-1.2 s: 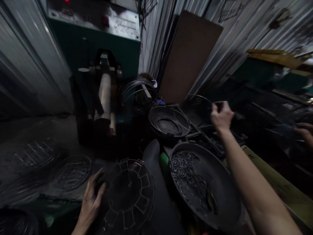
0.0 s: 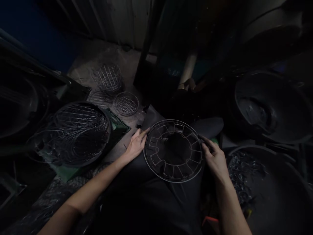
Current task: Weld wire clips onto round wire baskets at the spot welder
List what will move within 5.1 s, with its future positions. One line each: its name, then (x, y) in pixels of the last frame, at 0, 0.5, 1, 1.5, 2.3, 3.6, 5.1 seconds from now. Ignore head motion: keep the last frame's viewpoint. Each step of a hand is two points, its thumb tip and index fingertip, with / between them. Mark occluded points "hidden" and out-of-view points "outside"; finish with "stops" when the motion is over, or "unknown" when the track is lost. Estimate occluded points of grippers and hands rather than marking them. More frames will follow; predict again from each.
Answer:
round wire basket: (173, 150) (174, 149) (175, 165) (175, 166) (169, 152) (147, 145) (148, 141)
large wire ring: (173, 151) (174, 149) (175, 165) (175, 166) (169, 151) (147, 145) (148, 141)
left hand: (146, 135)/(150, 128) (150, 135)/(151, 128) (151, 146)/(152, 136) (161, 137)/(159, 138) (149, 130)/(148, 125) (130, 126)/(129, 127) (131, 124)/(128, 126)
right hand: (203, 144)/(200, 137) (202, 148)/(201, 142) (209, 172)/(201, 159) (206, 170)/(199, 160) (202, 165)/(200, 153) (171, 144)/(172, 139) (166, 128)/(169, 130)

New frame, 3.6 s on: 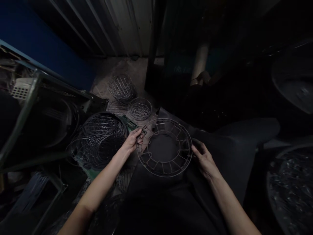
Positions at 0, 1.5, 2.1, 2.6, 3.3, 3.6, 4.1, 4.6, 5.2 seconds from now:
round wire basket: (164, 148) (168, 146) (171, 153) (171, 157) (164, 146) (164, 145) (162, 141) (166, 132) (166, 133)
large wire ring: (164, 148) (168, 146) (171, 153) (171, 156) (164, 145) (164, 145) (162, 140) (166, 132) (166, 133)
left hand: (144, 130)/(143, 130) (145, 127)/(143, 129) (141, 131)/(143, 130) (143, 134)/(145, 134) (148, 129)/(146, 129) (149, 130)/(145, 132) (146, 128)/(142, 133) (141, 128)/(140, 134) (140, 130)/(139, 136)
right hand: (191, 145)/(191, 140) (183, 128)/(186, 130) (186, 127)/(182, 124) (199, 139)/(199, 141) (203, 148)/(197, 139) (203, 151)/(197, 144) (189, 163)/(185, 160) (181, 163)/(183, 158) (185, 166)/(182, 165)

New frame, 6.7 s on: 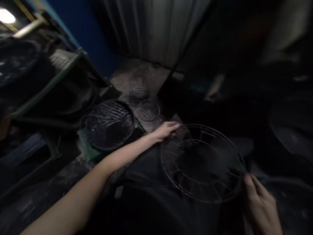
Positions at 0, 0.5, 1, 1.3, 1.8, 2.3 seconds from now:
round wire basket: (202, 163) (198, 162) (193, 161) (193, 161) (194, 159) (191, 159)
large wire ring: (202, 163) (198, 162) (193, 161) (193, 161) (194, 159) (191, 159)
round wire grate: hidden (113, 120) (112, 128) (196, 174) (200, 157) (196, 157)
left hand: (182, 126)/(183, 130) (114, 125)/(115, 123) (119, 121)/(119, 119) (202, 133)/(204, 127) (194, 131)/(200, 128) (192, 133)/(195, 128)

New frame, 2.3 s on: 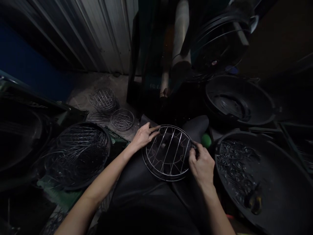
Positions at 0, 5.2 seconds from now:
round wire basket: (168, 154) (172, 144)
left hand: (158, 132)/(160, 125) (162, 145)/(166, 128)
right hand: (194, 148)/(191, 141) (221, 167)/(217, 167)

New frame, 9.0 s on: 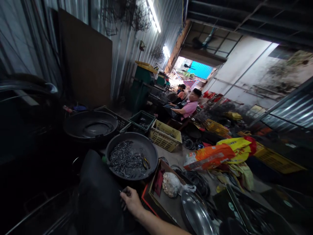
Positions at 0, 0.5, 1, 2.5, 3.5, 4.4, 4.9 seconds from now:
round wire basket: hidden hidden hidden outside outside (10, 225) (40, 225)
small wire clip: (120, 192) (90, 181) hidden outside outside hidden hidden
right hand: (119, 190)/(123, 193) (90, 188)/(92, 187) (56, 186)/(61, 187) outside outside (111, 169)/(115, 165) (128, 172)/(129, 170)

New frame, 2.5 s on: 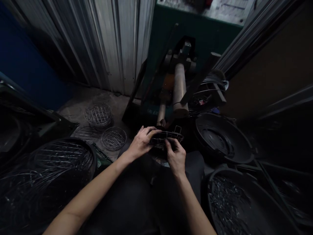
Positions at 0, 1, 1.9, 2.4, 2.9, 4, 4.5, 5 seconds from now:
round wire basket: (165, 139) (165, 133) (167, 156) (167, 168) (170, 167) (167, 151) (166, 143) (164, 136)
small wire clip: hidden hidden hidden hidden hidden (168, 149) (166, 142) (164, 136)
left hand: (152, 142)/(161, 131) (151, 136)/(160, 127) (159, 157)/(166, 141) (152, 172)/(153, 147) (157, 169)/(161, 145) (154, 153)/(163, 138) (154, 147)/(159, 130) (153, 141)/(154, 125)
right hand: (166, 140)/(165, 141) (165, 136)/(163, 136) (219, 197)/(222, 196) (218, 214)/(219, 212) (252, 234)/outside (168, 152)/(168, 153) (166, 145)/(167, 146) (165, 139)/(165, 139)

